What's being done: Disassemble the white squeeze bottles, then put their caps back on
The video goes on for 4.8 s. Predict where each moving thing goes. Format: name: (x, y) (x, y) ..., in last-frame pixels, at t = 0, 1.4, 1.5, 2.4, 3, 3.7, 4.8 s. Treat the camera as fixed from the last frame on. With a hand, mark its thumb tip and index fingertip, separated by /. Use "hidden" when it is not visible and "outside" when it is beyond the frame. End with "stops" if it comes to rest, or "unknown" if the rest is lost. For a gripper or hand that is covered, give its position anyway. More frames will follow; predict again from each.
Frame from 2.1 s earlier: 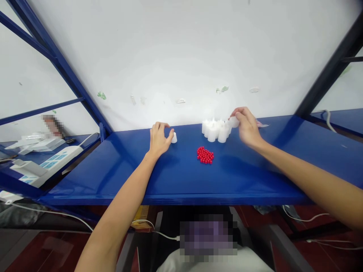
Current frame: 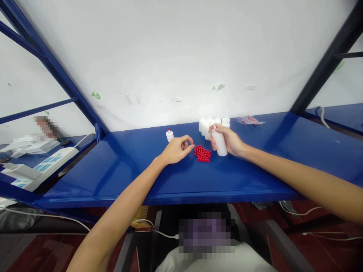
white nozzle cap with red tip: hidden (213, 136) (192, 125) (167, 129) (169, 131) stops
left hand: (194, 146)/(193, 147) (212, 133)/(212, 132) (189, 120)/(188, 122) (166, 125)/(167, 123) (194, 158)/(190, 157) (194, 142)/(195, 143) (213, 149)/(217, 147)
right hand: (214, 129)/(212, 132) (212, 132)/(212, 145) (210, 133)/(208, 144) (214, 135)/(211, 143) (211, 134)/(211, 139) (215, 128)/(213, 139) (207, 145)/(214, 152)

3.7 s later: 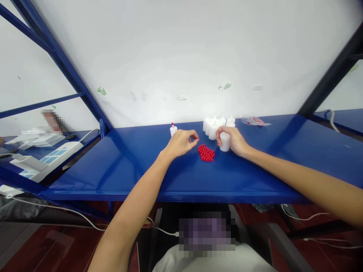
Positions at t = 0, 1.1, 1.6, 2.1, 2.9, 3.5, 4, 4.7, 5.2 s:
white nozzle cap with red tip: hidden (216, 143) (172, 120) (172, 124) stops
left hand: (197, 141)/(199, 141) (217, 148)/(221, 146) (179, 115)/(177, 116) (174, 121)/(174, 120) (195, 141)/(197, 140) (190, 141)/(192, 139) (195, 146)/(209, 143) (197, 149)/(208, 147) (197, 147)/(204, 147)
right hand: (220, 127)/(218, 138) (211, 143)/(218, 152) (213, 136)/(213, 146) stops

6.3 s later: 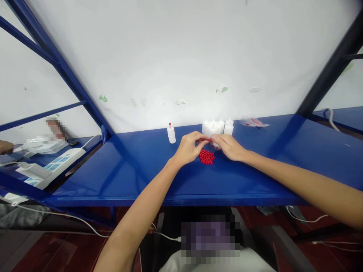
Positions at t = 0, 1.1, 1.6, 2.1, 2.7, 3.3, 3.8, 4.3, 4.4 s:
white nozzle cap with red tip: (213, 141) (211, 144) (210, 142) (182, 138) stops
white nozzle cap with red tip: hidden hidden hidden hidden hidden (212, 140) (211, 141) (197, 138) (196, 138)
left hand: (208, 141)/(210, 141) (208, 145)/(212, 146) (205, 141)/(207, 141) (177, 138)/(181, 138) (177, 138)/(179, 138) (208, 142)/(212, 142) (209, 144)/(215, 144) (211, 148)/(216, 148) (211, 148)/(216, 148)
right hand: (212, 136)/(214, 147) (208, 143)/(211, 152) (209, 139)/(210, 146) (208, 140)/(210, 146) (208, 141)/(209, 148) (212, 141)/(210, 146) (208, 141)/(207, 143) (211, 146)/(208, 146) (211, 145)/(208, 146)

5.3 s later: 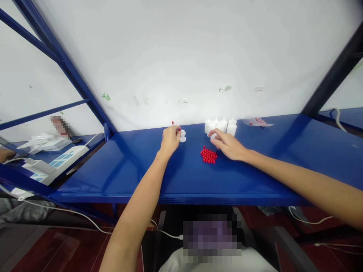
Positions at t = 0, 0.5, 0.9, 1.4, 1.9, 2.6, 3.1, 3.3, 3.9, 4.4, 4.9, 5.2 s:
stack of white nozzle caps: (215, 138) (216, 139) (220, 143) (220, 144) (219, 143) (217, 142) (219, 144) (220, 144) (217, 141) (220, 138) (220, 143) (220, 142)
white nozzle cap with red tip: hidden hidden (216, 135) (216, 137) (199, 134) (182, 131) (183, 133) stops
left hand: (179, 132)/(183, 130) (189, 131)/(192, 127) (216, 142)/(221, 141) (214, 146)/(222, 142) (214, 147)/(222, 142) (182, 126)/(184, 127) (184, 128)/(183, 126) (188, 129)/(195, 127) (205, 138)/(212, 138) (212, 139)/(215, 137) (216, 142)/(218, 138) (215, 143)/(217, 138)
right hand: (211, 140)/(208, 138) (212, 140)/(208, 139) (217, 143)/(209, 134) (216, 144)/(209, 136) (214, 143)/(209, 137) (217, 143)/(211, 143) (218, 148)/(210, 140) (218, 151)/(211, 140) (217, 146)/(213, 137) (218, 143)/(215, 140) (216, 145)/(214, 142) (212, 141)/(213, 143)

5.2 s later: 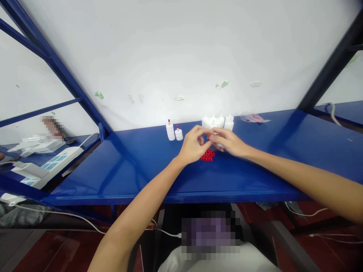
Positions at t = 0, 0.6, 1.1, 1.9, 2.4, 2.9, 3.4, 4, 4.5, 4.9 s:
stack of white nozzle caps: (217, 139) (219, 138) (237, 124) hidden hidden hidden hidden hidden hidden hidden
stack of white nozzle caps: hidden (229, 126) (229, 126) (229, 126) (229, 127) (226, 129) (227, 135) (222, 137) (219, 141) (220, 144)
white nozzle cap with red tip: (214, 138) (213, 135) (177, 124) (178, 128) stops
left hand: (212, 141)/(214, 135) (209, 131)/(206, 132) (176, 122)/(176, 122) (194, 134)/(195, 135) (200, 143)/(204, 143) (200, 144)/(204, 144) (202, 144)/(203, 145) (200, 140)/(202, 140) (212, 140)/(215, 138) (214, 144)/(217, 145)
right hand: (209, 138)/(210, 140) (215, 132)/(211, 137) (234, 122)/(230, 114) (229, 114)/(230, 113) (229, 118)/(230, 119) (226, 121)/(228, 121) (224, 126)/(221, 129) (216, 139)/(214, 139) (211, 142)/(212, 144) (212, 142)/(213, 149)

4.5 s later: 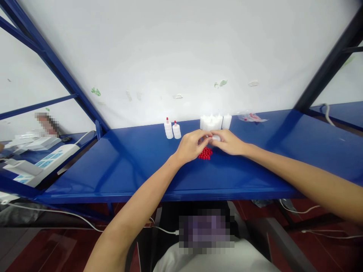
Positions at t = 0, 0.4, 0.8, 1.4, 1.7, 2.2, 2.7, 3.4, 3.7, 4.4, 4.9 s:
white nozzle cap with red tip: (214, 138) (213, 137) (213, 136) (169, 116) (174, 121) stops
white nozzle cap with red tip: hidden hidden hidden hidden hidden hidden hidden hidden (213, 142) (183, 135) (183, 135)
left hand: (210, 139)/(212, 137) (212, 142)/(214, 143) (212, 137)/(212, 136) (172, 115)/(173, 114) (175, 120)/(175, 117) (195, 144)/(203, 145) (197, 145)/(201, 145) (209, 142)/(213, 141) (210, 143)/(216, 141) (183, 135)/(182, 133) (195, 140)/(199, 140)
right hand: (209, 141)/(210, 143) (209, 141)/(210, 148) (210, 134)/(213, 145) (210, 134)/(209, 138) (210, 135)/(209, 140) (210, 135)/(210, 142) (209, 136)/(210, 143) (207, 138)/(205, 145) (208, 139)/(210, 148) (206, 138)/(207, 140) (209, 135)/(207, 140)

